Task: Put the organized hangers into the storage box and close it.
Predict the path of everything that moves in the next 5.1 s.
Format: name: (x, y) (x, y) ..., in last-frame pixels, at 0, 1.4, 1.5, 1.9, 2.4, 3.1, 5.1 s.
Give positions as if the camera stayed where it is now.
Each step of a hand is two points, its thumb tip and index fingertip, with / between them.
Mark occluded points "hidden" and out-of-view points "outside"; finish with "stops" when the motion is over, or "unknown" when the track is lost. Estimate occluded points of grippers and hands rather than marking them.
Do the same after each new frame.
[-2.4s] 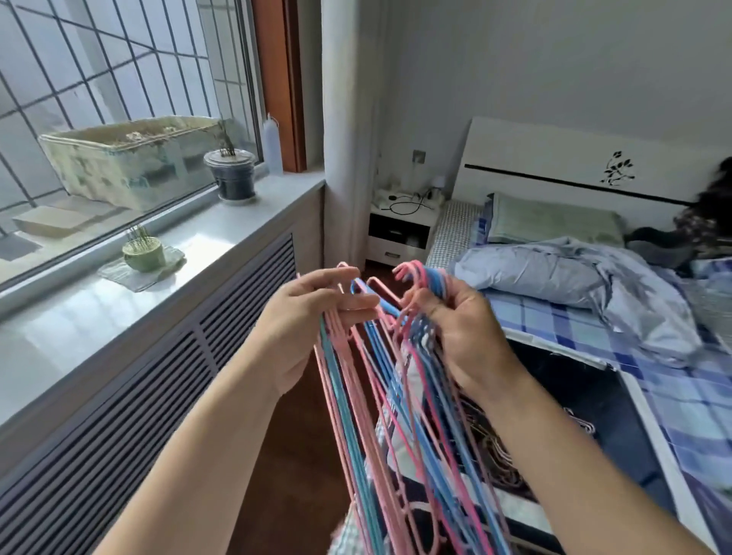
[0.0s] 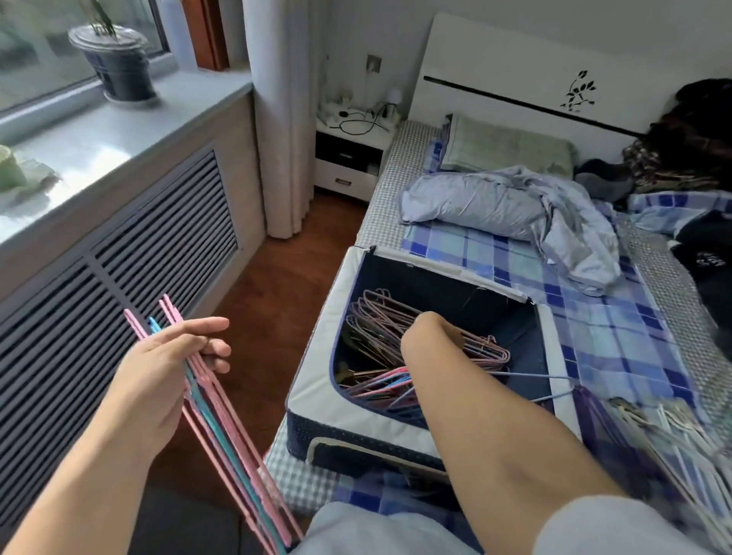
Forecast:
bunch of pink and blue hangers: (400, 386) (430, 367) (438, 368) (469, 347) (472, 334) (409, 378) (457, 392)
bunch of pink hangers: (232, 429) (309, 403) (305, 403) (300, 399) (294, 399) (276, 420) (485, 303)
bunch of teal and pink hangers: (214, 435) (288, 425) (285, 430) (277, 417) (274, 418) (256, 444) hidden
left hand: (198, 340)/(226, 328) (249, 377)/(268, 360) (245, 376)/(265, 359) (239, 365)/(258, 349) (239, 360)/(264, 346) (228, 401)/(248, 384) unknown
right hand: (420, 334)/(422, 337) (405, 323)/(411, 343) (424, 324)/(429, 345) (471, 330)/(466, 329) (467, 286)/(461, 292) (401, 358)/(404, 361) (438, 262)/(427, 289)

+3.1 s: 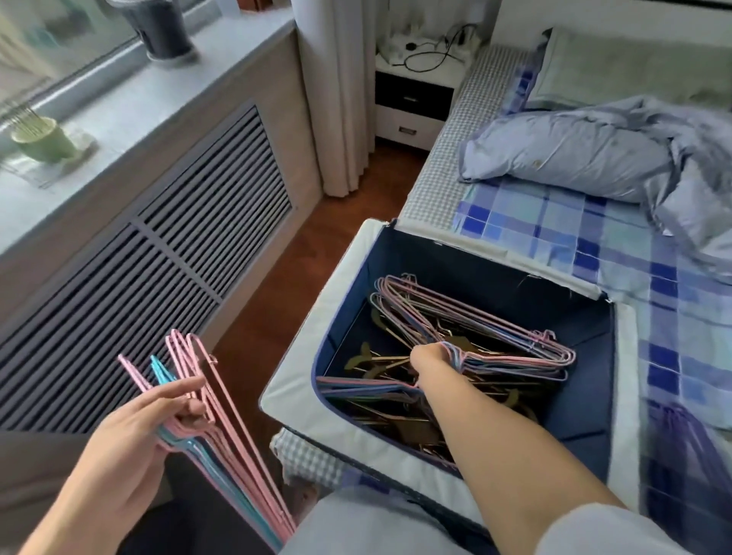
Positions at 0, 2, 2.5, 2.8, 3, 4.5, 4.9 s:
bunch of pink and blue hangers: (412, 387) (437, 412) stops
bunch of pink hangers: (226, 429) (454, 341) (466, 312) (487, 348) (497, 345) (452, 417) (454, 417)
bunch of teal and pink hangers: (204, 452) hidden (324, 407) (281, 414) (288, 416) (327, 386) (460, 330)
right hand: (415, 356)/(421, 358) (390, 278)/(384, 310) (431, 280)/(427, 304) (468, 327)/(496, 362) (482, 354)/(495, 366) (464, 430)/(471, 422) (426, 373)/(414, 322)

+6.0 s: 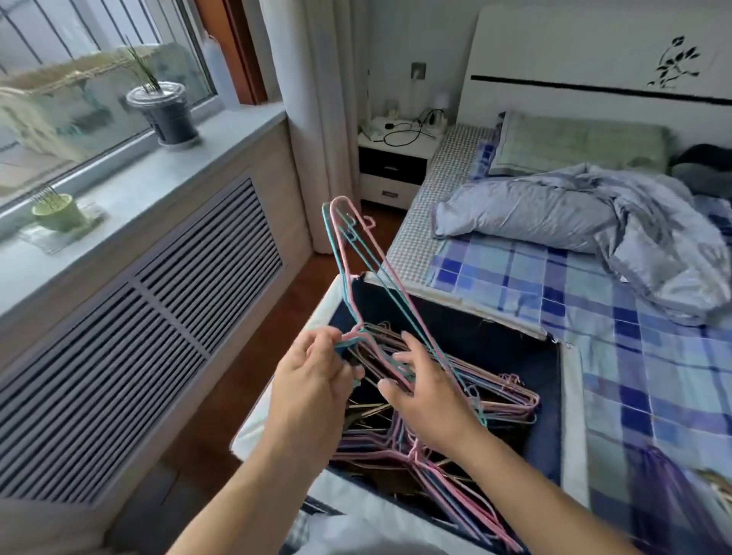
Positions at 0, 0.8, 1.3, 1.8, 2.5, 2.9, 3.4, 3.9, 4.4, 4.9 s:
bunch of teal and pink hangers: (389, 326) (427, 359) (431, 378) (431, 364) (421, 368) (421, 367) (410, 365) stops
left hand: (339, 339)/(346, 341) (322, 431)/(314, 400) (317, 450)/(307, 458) (314, 451)/(306, 455) (317, 443)/(309, 454) (317, 445)/(309, 452) (313, 451)/(306, 456) (350, 488)/(365, 457) outside outside
right hand: (381, 379)/(397, 332) (406, 369)/(397, 363) (417, 405)/(407, 400) (429, 388)/(420, 380) (411, 397)/(406, 393) (434, 395)/(411, 369) (424, 457)/(435, 413) (502, 508)/(492, 485) outside outside

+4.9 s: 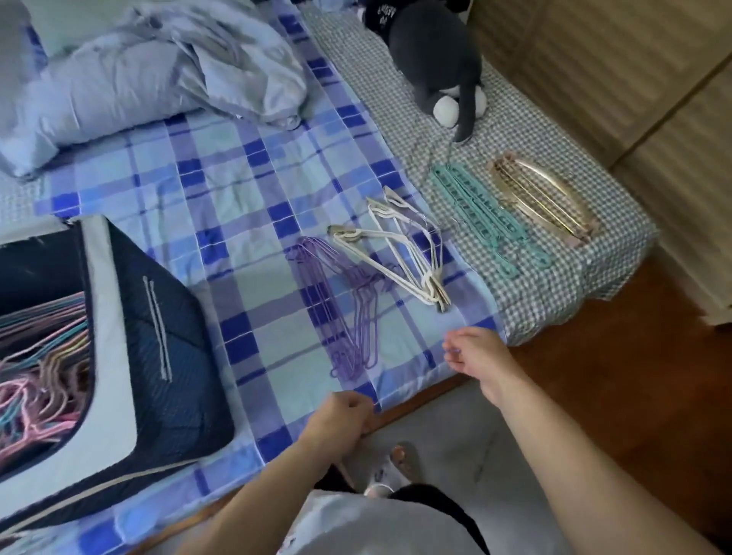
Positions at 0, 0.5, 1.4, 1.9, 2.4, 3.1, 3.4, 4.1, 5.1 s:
bunch of purple hangers: (337, 303) (333, 288) (308, 362) (273, 343) outside outside outside outside outside
left hand: (367, 413)/(369, 427) (386, 304)/(350, 301) (332, 318)/(342, 332) (280, 351)/(249, 371) outside outside outside outside outside
right hand: (452, 342)/(445, 343) (429, 303)/(420, 309) (417, 289)/(405, 290) (234, 250)/(170, 217) outside outside outside outside outside

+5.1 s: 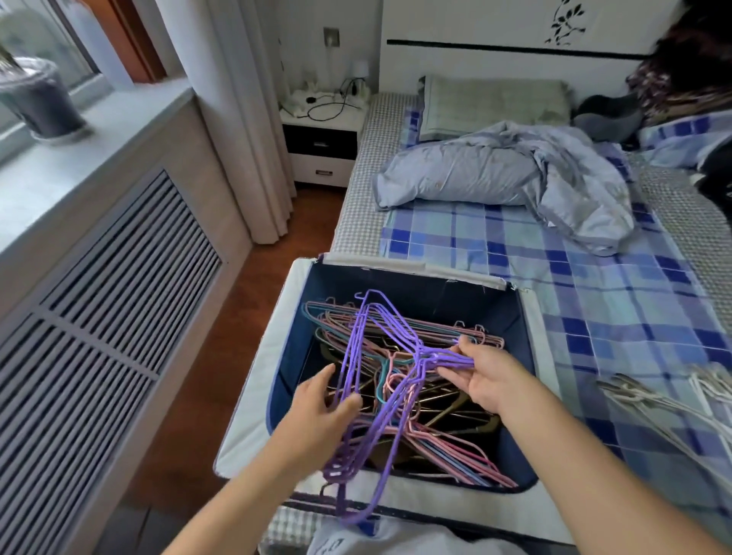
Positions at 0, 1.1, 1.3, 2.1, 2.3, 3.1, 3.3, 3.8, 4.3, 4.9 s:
bunch of purple hangers: (377, 389) (366, 373) (359, 371) (324, 362) stops
bunch of white hangers: (663, 423) (663, 423) (663, 423) (663, 423) (663, 423) (663, 423) (657, 440) (660, 449) (651, 463) (690, 483)
left hand: (356, 393)/(338, 365) (375, 382)/(376, 388) (338, 395)/(335, 393) (336, 410)/(346, 395) (431, 383)/(441, 382) outside (704, 511)/(715, 512) outside outside outside
right hand: (456, 340)/(450, 348) (407, 299)/(403, 300) (411, 336)/(409, 328) (419, 349)/(421, 343) (528, 355)/(517, 349) outside outside outside outside outside

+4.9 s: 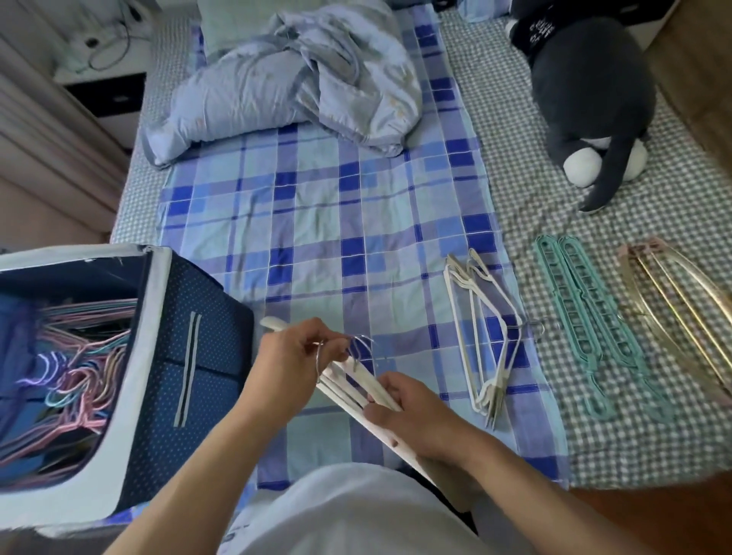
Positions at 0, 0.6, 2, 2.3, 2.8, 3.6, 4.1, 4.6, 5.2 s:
bunch of white hangers: (360, 395) (369, 375) (347, 377) (349, 359) (316, 369) (53, 403) (8, 405) (5, 419) (20, 423)
bunch of white hangers: (485, 332) (485, 332) (427, 361) (378, 360) (332, 379) outside outside outside (8, 423)
left hand: (343, 338)/(343, 347) (338, 327)/(343, 300) (333, 342)/(350, 329) (316, 298)/(339, 278) (248, 307)/(267, 276) outside outside outside outside
right hand: (361, 403)/(368, 398) (370, 387)/(355, 375) (410, 364)/(420, 371) (359, 366)/(367, 358) (324, 377)/(305, 373) outside outside outside outside

